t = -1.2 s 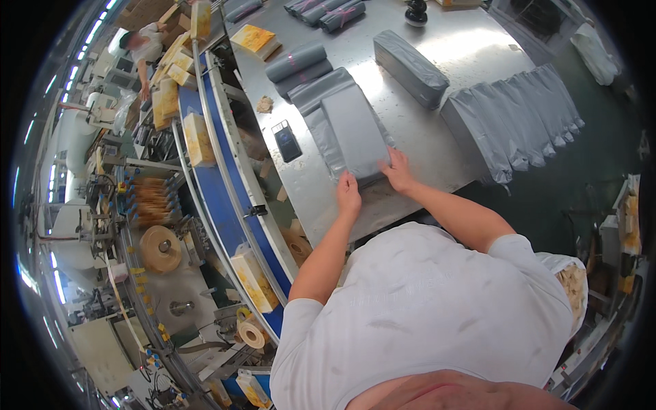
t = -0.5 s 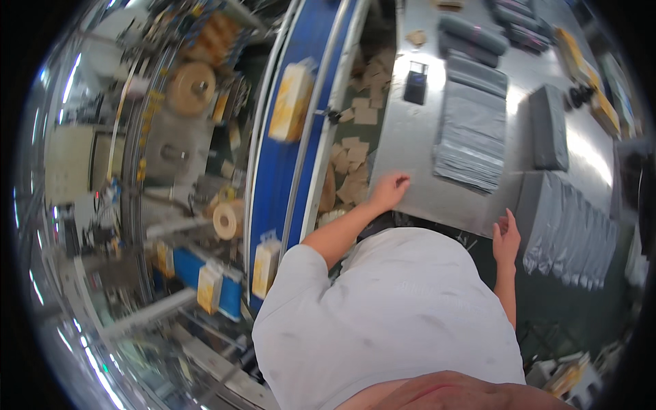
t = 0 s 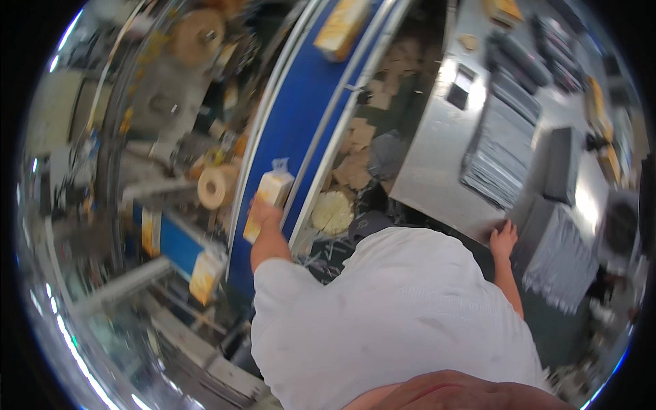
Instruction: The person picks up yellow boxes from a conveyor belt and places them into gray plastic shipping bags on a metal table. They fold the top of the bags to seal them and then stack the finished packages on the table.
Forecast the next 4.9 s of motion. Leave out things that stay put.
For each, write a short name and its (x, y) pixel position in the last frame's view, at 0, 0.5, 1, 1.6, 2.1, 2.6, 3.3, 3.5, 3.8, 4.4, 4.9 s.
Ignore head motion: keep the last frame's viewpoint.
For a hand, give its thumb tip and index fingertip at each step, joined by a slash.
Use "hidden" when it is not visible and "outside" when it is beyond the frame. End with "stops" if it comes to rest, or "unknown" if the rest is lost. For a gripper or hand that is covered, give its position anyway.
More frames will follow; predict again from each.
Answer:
yellow floral box: (268, 204) (367, 84) (508, 207) (496, 204) (479, 188) hidden hidden hidden hidden hidden hidden
gray plastic shipping bag: (500, 147) (500, 147) (500, 147) (519, 127) (510, 123) (484, 182) (508, 160) (505, 161) (504, 166) (506, 153) (504, 145)
left hand: (276, 206)/(259, 194) (327, 93)/(299, 64) (491, 152)/(485, 126) (499, 160)/(496, 142) (476, 144)/(477, 131) (433, 209)/(430, 206) (445, 196)/(447, 194) (441, 197)/(443, 194) (444, 196)/(456, 190) (461, 186)/(463, 184) (480, 167)/(476, 154)
right hand: (494, 230)/(509, 218) (492, 212)/(504, 200) (496, 195)/(504, 178) (512, 195)/(516, 172) (507, 169)/(506, 172) (468, 239)/(467, 236) (456, 204)/(461, 197) (451, 213)/(454, 210) (462, 308)/(462, 305) (494, 222)/(493, 221) (503, 186)/(511, 181)

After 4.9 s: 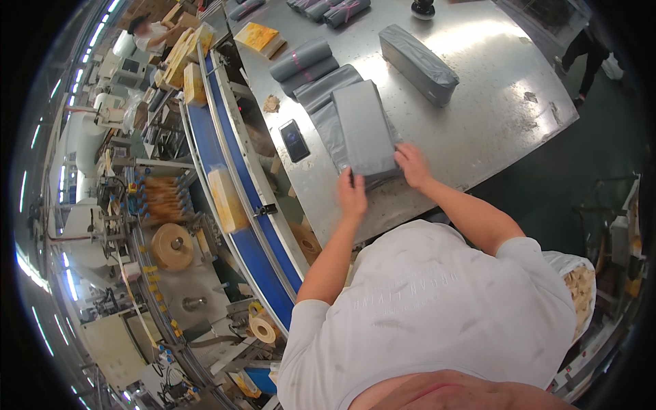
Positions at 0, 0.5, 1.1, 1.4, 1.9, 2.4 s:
gray plastic shipping bag: (364, 129) (470, 150) (522, 128) stops
yellow floral box: (246, 384) (246, 384) (246, 384) (267, 360) (248, 346) (194, 293)
left hand: (358, 173)/(348, 168) (392, 207)/(392, 197) (292, 268)/(280, 265) (298, 329)/(283, 333) (299, 282)/(289, 282) (234, 232)/(204, 226)
right hand: (392, 158)/(397, 143) (500, 177)/(505, 157) (435, 177)/(433, 158) (438, 181)/(435, 162) (432, 189)/(433, 167) (421, 178)/(424, 160)

